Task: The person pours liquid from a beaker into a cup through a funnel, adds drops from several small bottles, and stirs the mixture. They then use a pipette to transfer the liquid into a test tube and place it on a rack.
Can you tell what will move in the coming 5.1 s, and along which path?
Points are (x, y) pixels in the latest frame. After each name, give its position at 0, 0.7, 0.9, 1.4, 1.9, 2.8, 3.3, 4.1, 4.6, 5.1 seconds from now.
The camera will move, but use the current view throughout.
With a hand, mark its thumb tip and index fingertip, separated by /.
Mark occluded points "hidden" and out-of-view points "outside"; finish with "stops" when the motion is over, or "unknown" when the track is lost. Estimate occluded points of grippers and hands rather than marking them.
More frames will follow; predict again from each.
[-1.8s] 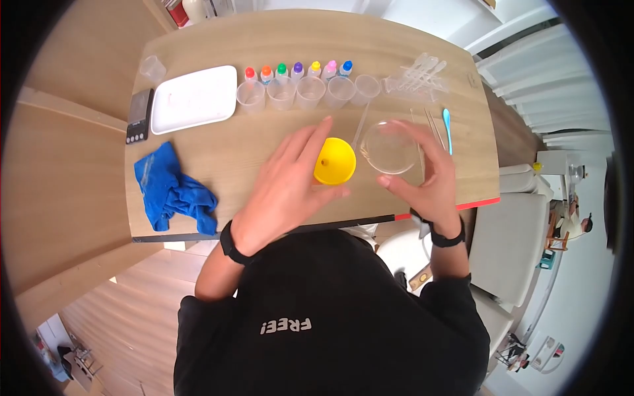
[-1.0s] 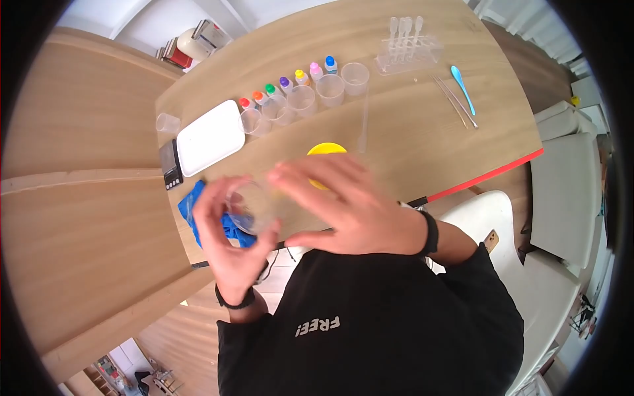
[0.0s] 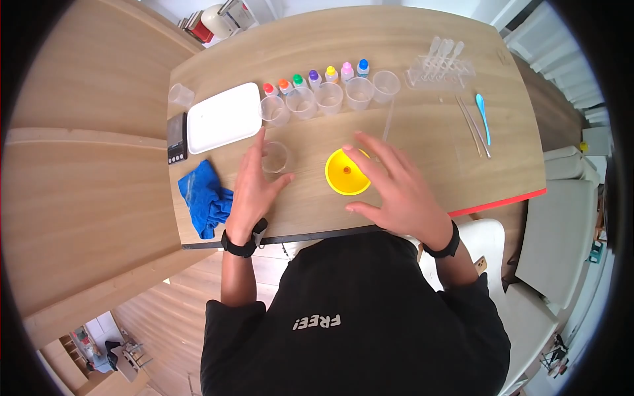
clear glass beaker: (274, 158) (276, 158) (276, 159) (275, 163) (277, 158) (254, 158) stops
yellow funnel: (349, 171) (318, 147) (268, 149) (270, 158) (274, 155) (242, 153) stops
glass stirring rod: (451, 132) (451, 132) (451, 132) (451, 132) hidden hidden (456, 127) (425, 148) (353, 164) (340, 152)
left hand: (289, 177)/(262, 127) (290, 174)/(253, 126) (292, 174)/(249, 132) (290, 176)/(236, 132) (287, 166)/(281, 127) (271, 179)/(242, 136) (356, 188)/(344, 134) (354, 183)/(348, 159) (355, 179)/(348, 162) (351, 170)/(339, 152)
right hand: (353, 201)/(347, 149) (318, 174)/(304, 116) (278, 170)/(252, 126) (285, 174)/(252, 147) (451, 126)/(455, 106) (455, 155)/(460, 155) (444, 116)/(449, 117) (472, 130)/(475, 115) (350, 169)/(353, 167) (339, 148)/(344, 145)

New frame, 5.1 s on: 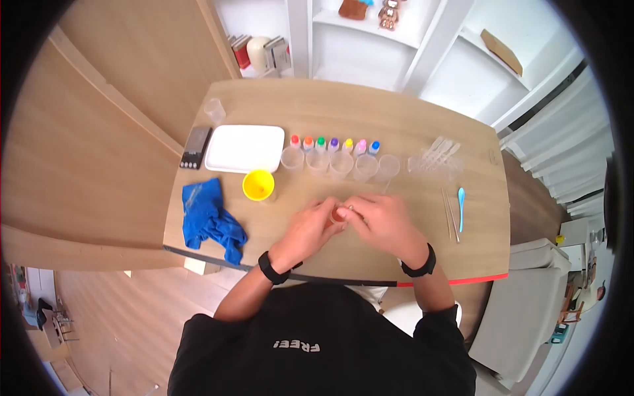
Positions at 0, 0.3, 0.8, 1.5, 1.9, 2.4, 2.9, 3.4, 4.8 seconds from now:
right hand: (345, 206)/(348, 205) (340, 201)/(340, 201) (331, 200)/(333, 200) (344, 197)/(346, 200) (343, 192)/(344, 190) (341, 196)/(341, 196) (341, 194)/(343, 195) (341, 193)/(341, 193) (342, 202)/(342, 205)

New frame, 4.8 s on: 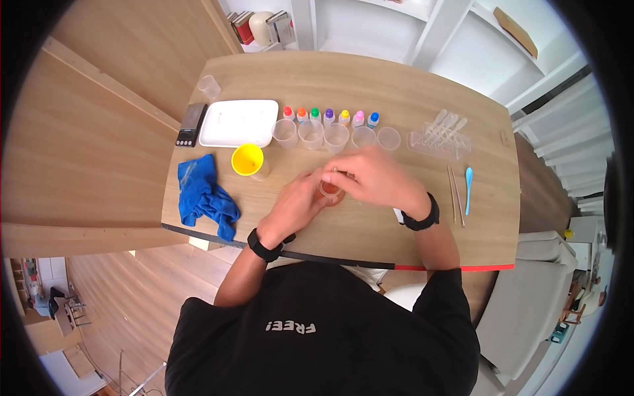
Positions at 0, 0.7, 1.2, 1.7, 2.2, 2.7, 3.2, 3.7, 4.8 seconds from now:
right hand: (329, 178)/(331, 180) (329, 175)/(331, 178) (330, 164)/(335, 166) (327, 165)/(333, 169) (324, 168)/(330, 170) (327, 175)/(332, 179) (342, 166)/(349, 170) (353, 174)/(348, 170) (442, 169)/(450, 180)

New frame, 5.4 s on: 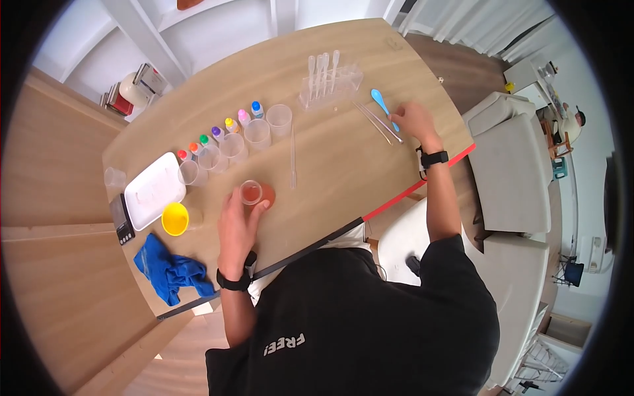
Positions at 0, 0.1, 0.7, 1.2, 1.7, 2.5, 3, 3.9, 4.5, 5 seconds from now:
blue plastic spoon: (384, 108) (385, 109) (191, 238) (191, 235) (195, 233) (189, 237) (183, 240) (185, 239) stops
right hand: (390, 116)/(399, 116) (390, 118)/(397, 118) (319, 159)/(322, 155) (251, 202)/(247, 197) (252, 198)/(252, 193) (254, 188)/(252, 183) (247, 187)/(247, 182) (250, 189)/(252, 185) (245, 193)/(248, 190) (245, 200)/(243, 196)

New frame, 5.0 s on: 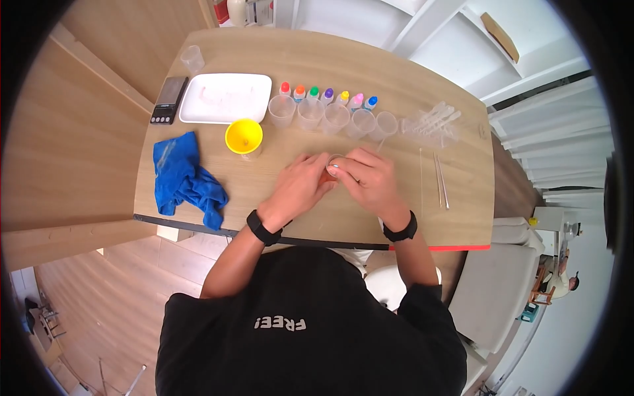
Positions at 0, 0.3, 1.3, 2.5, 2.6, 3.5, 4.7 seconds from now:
blue plastic spoon: (333, 166) (336, 162) (340, 162) (344, 165) (345, 165) (340, 171) (352, 168)
right hand: (333, 169)/(335, 165) (338, 163)/(340, 161) (342, 162)/(343, 159) (345, 169)/(347, 166) (348, 166)/(350, 165) (340, 165)/(341, 162) (355, 171)/(357, 164)

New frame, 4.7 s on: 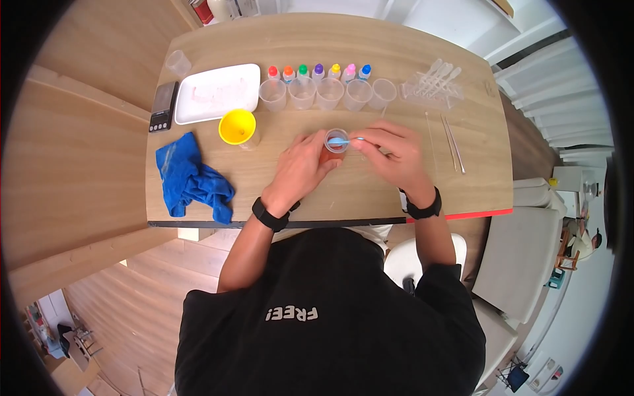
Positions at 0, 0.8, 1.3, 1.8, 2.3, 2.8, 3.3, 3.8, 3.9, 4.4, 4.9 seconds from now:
blue plastic spoon: (349, 141) (355, 154) (356, 151) (363, 151) (362, 155) (384, 139) (479, 131) (463, 138) (463, 139) (466, 143) (466, 143)
clear plastic pipette: (380, 129) (380, 129) (380, 129) (380, 129) (380, 129) (380, 129) (380, 129) (380, 129) (380, 129) (380, 129) (405, 146)
left hand: (337, 163)/(333, 138) (337, 162)/(331, 139) (337, 162)/(331, 138) (336, 163)/(334, 135) (336, 162)/(334, 136) (338, 165)/(336, 137) (337, 162)/(330, 138) (336, 164)/(330, 140) (336, 164)/(329, 140) (336, 164)/(331, 137) (310, 189)/(304, 140)
right hand: (353, 143)/(354, 136) (369, 170)/(372, 166) (372, 163)/(376, 158) (381, 164)/(384, 160) (377, 172)/(380, 165) (411, 151)/(410, 147) (501, 133)/(494, 133) (472, 155)/(470, 166) (467, 157)/(465, 168) (408, 139)/(408, 129) (401, 162)/(394, 157)

